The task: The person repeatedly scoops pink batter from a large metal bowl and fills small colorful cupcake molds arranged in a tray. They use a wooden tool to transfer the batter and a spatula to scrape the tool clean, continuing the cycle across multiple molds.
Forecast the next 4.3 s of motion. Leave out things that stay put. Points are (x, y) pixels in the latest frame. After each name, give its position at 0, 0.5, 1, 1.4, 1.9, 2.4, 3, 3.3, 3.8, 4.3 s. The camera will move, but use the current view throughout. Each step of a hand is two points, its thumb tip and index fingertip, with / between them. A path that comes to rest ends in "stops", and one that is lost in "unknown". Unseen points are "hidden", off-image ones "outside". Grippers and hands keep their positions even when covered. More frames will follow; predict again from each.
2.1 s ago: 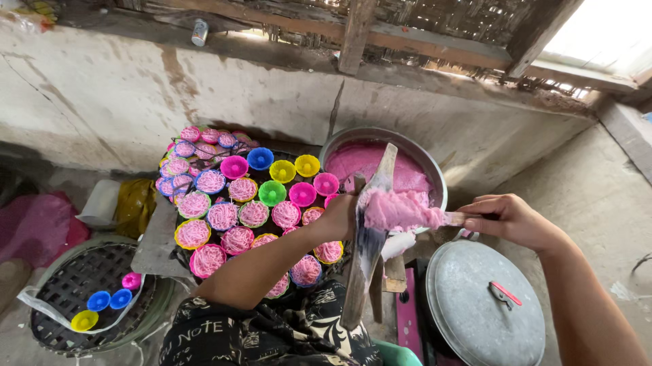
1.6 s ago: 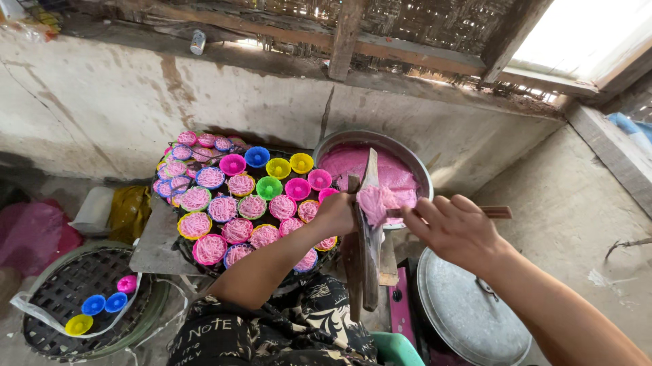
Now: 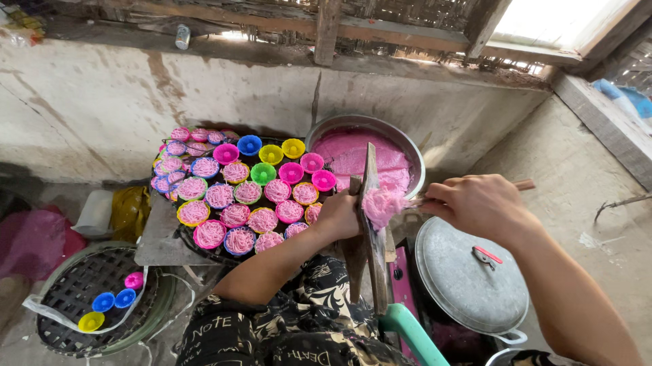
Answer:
wooden-handled spatula: (433, 200) (463, 199) (417, 195) (394, 227) (392, 211) (409, 203) (346, 194) hidden hidden hidden
wooden press half with metal barrel: (373, 216) (353, 187) (365, 191) (350, 183) (338, 185) (303, 176) (248, 179) (276, 207) (294, 181) (281, 158)
wooden press half with white plunger: (356, 249) (361, 232) (373, 236) (369, 249) (355, 236) (330, 235) (332, 237) (399, 183) (333, 164) (299, 135)
left hand: (369, 215)/(362, 206) (348, 193)/(346, 188) (357, 194)/(355, 185) (350, 194)/(348, 186) (336, 177)/(342, 175) (316, 173)/(322, 168) (268, 208)/(279, 169) (292, 222)/(300, 187) (299, 199)/(294, 181) (287, 174)/(287, 150)
right hand: (423, 210)/(432, 197) (468, 206)/(474, 193) (434, 213)/(444, 203) (407, 239)/(411, 224) (410, 227)/(415, 214) (427, 225)/(427, 217) (369, 230)/(310, 242) (411, 204)/(393, 160) (330, 212)/(341, 148) (327, 174)/(305, 168)

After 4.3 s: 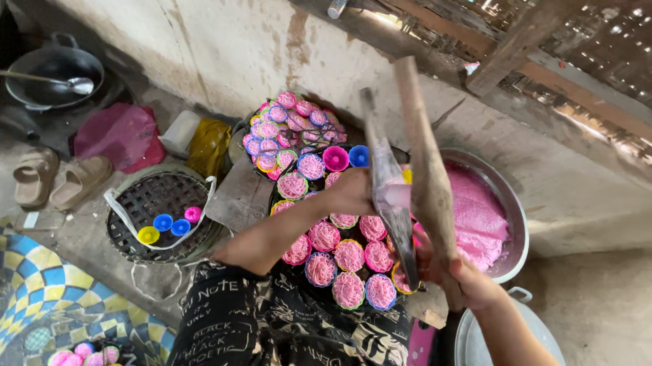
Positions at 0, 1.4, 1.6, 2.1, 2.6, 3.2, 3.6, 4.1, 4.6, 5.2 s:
wooden press half with metal barrel: (389, 191) (392, 184) (391, 193) (390, 193) (424, 196) (408, 202) (417, 209) (416, 209) (425, 183) (452, 323)
wooden press half with white plunger: (432, 191) (419, 184) (414, 191) (414, 192) (448, 188) (425, 196) (431, 203) (428, 207) (448, 186) (494, 294)
left hand: (388, 212)/(399, 186) (344, 83)/(369, 96) (342, 90)/(367, 105) (344, 87)/(367, 105) (367, 71)/(422, 69) (357, 92)/(394, 94) (368, 104)/(401, 112) (367, 103)/(401, 114) (425, 150)/(446, 145) (436, 310)/(450, 298)
right hand: (453, 265)/(414, 220) (451, 226)/(436, 234) (447, 234)/(430, 240) (441, 232)/(427, 234) (485, 229)/(453, 249) (454, 227)/(442, 251) (463, 238)/(456, 260) (458, 241)/(453, 263) (462, 241)/(445, 253) (482, 308)/(516, 285)

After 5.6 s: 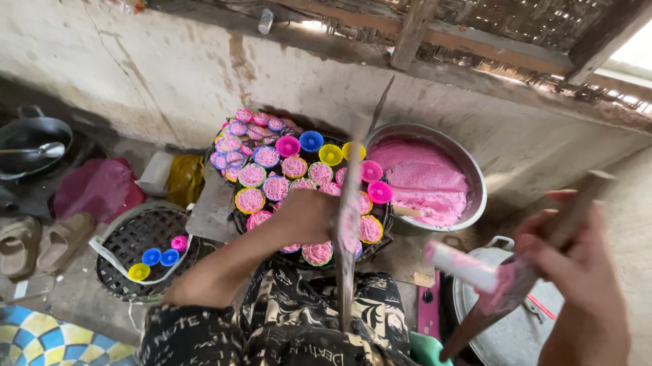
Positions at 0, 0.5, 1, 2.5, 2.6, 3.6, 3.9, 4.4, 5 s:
wooden-handled spatula: (404, 211) (395, 209) (390, 208) (456, 229) (459, 221) (470, 212) (518, 160) (495, 178) (508, 189)
wooden press half with metal barrel: (348, 219) (264, 177) (208, 202) (340, 153) (344, 153) (370, 168) (418, 176) (437, 192) (425, 181)
wooden press half with white plunger: (506, 283) (365, 176) (296, 189) (397, 171) (398, 172) (400, 202) (421, 219) stops
left hand: (337, 238)/(340, 221) (289, 175)/(292, 165) (225, 210)/(228, 196) (358, 164)/(360, 150) (361, 166)/(364, 152) (379, 179)/(377, 160) (415, 186)/(415, 177) (422, 194)/(423, 187) (418, 190)/(416, 177)
right hand: (525, 237)/(553, 193) (419, 208)/(431, 181) (390, 204)/(398, 220) (466, 233)/(467, 229) (474, 227)/(474, 226) (494, 229)/(490, 226) (549, 192)/(541, 183) (507, 186)/(507, 172) (544, 202)/(553, 189)

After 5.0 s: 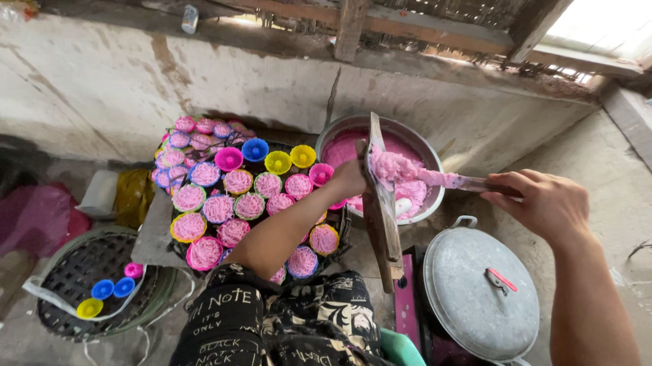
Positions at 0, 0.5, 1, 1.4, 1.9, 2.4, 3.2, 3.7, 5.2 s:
wooden-handled spatula: (458, 182) (450, 181) (472, 187) (437, 192) (426, 177) (426, 190) (418, 203) (429, 202) (411, 220)
wooden press half with metal barrel: (381, 178) (396, 189) (382, 189) (387, 195) (384, 179) (379, 180) (361, 179) (341, 172) (277, 277)
wooden press half with white plunger: (377, 219) (371, 221) (369, 231) (367, 232) (400, 243) (393, 241) (369, 242) (358, 233) (299, 271)
left hand: (375, 188)/(372, 174) (383, 195)/(382, 182) (368, 196)/(368, 186) (367, 200)/(364, 194) (386, 183)/(384, 175) (375, 181)/(373, 176) (364, 185)/(366, 179) (353, 170)/(358, 164) (286, 296)/(271, 276)
right hand: (493, 193)/(501, 179) (456, 187)/(464, 175) (497, 193)/(508, 179) (439, 199)/(437, 184) (444, 201)/(442, 194) (439, 205)/(451, 201) (437, 219)/(443, 210) (447, 219)/(450, 218) (310, 340)/(305, 268)

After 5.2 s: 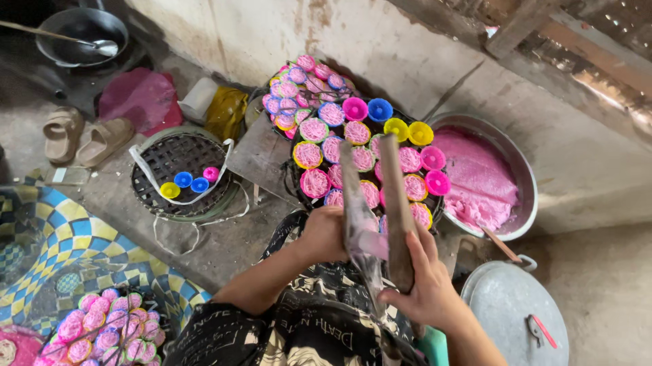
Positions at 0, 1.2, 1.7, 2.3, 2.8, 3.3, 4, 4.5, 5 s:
wooden press half with metal barrel: (361, 232) (236, 204) (240, 207) (249, 206) (252, 208) (257, 197) hidden hidden (287, 243)
wooden press half with white plunger: (399, 234) (212, 225) (215, 227) (228, 229) (230, 230) (250, 235) (271, 218) (274, 209) (302, 201)
round black tray of colorful molds: (367, 175) (358, 183) (360, 187) (364, 189) (366, 192) (367, 191) (373, 193) stops
left hand: (362, 251)/(355, 228) (246, 208)/(266, 201) (249, 214)/(263, 202) (260, 222)/(270, 208) (265, 229)/(273, 210) (286, 235)/(287, 209) (289, 215)/(283, 181) (289, 226)/(280, 184) (307, 225)/(301, 186)
right hand: (381, 297)/(414, 233) (389, 275)/(384, 268) (446, 228)/(432, 224) (423, 256)/(414, 252) (428, 263)/(417, 260) (432, 257)/(427, 259) (419, 243)/(419, 236) (376, 190)/(354, 177) (378, 191)/(369, 173)

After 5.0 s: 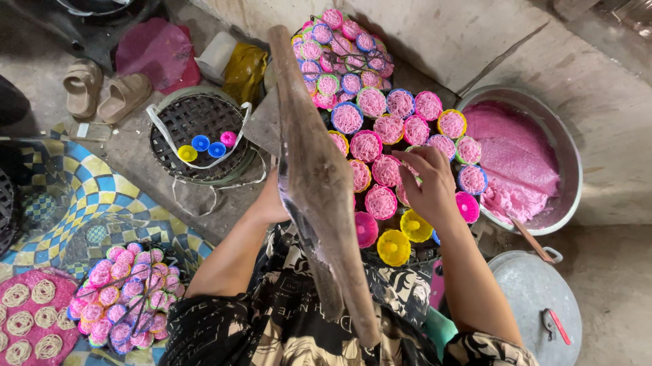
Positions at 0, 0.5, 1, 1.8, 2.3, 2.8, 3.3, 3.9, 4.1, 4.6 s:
wooden press half with metal barrel: (301, 224) (388, 201) (389, 201) (393, 203) (384, 194) (365, 197) (369, 203) (382, 203) (406, 197) (406, 228)
wooden press half with white plunger: (318, 181) (475, 179) (446, 186) (483, 175) (436, 183) (403, 189) (407, 195) (419, 190) (448, 187) (438, 222)
left hand: (322, 206)/(318, 165) (322, 97)/(396, 23) (357, 73)/(408, 43) (324, 109)/(406, 1) (313, 54)/(378, 25) (277, 73)/(322, 43) (291, 77)/(328, 61) (286, 45)/(346, 23) (329, 12)/outside (340, 87)/(395, 89)
right hand: (401, 176)/(394, 155) (512, 266)/(413, 234) (496, 249)/(416, 246) (522, 261)/(436, 252) (485, 239)/(432, 233) (454, 247)/(422, 236) (454, 252)/(430, 247) (481, 261)/(436, 254) (510, 262)/(453, 248) (488, 264)/(457, 281)

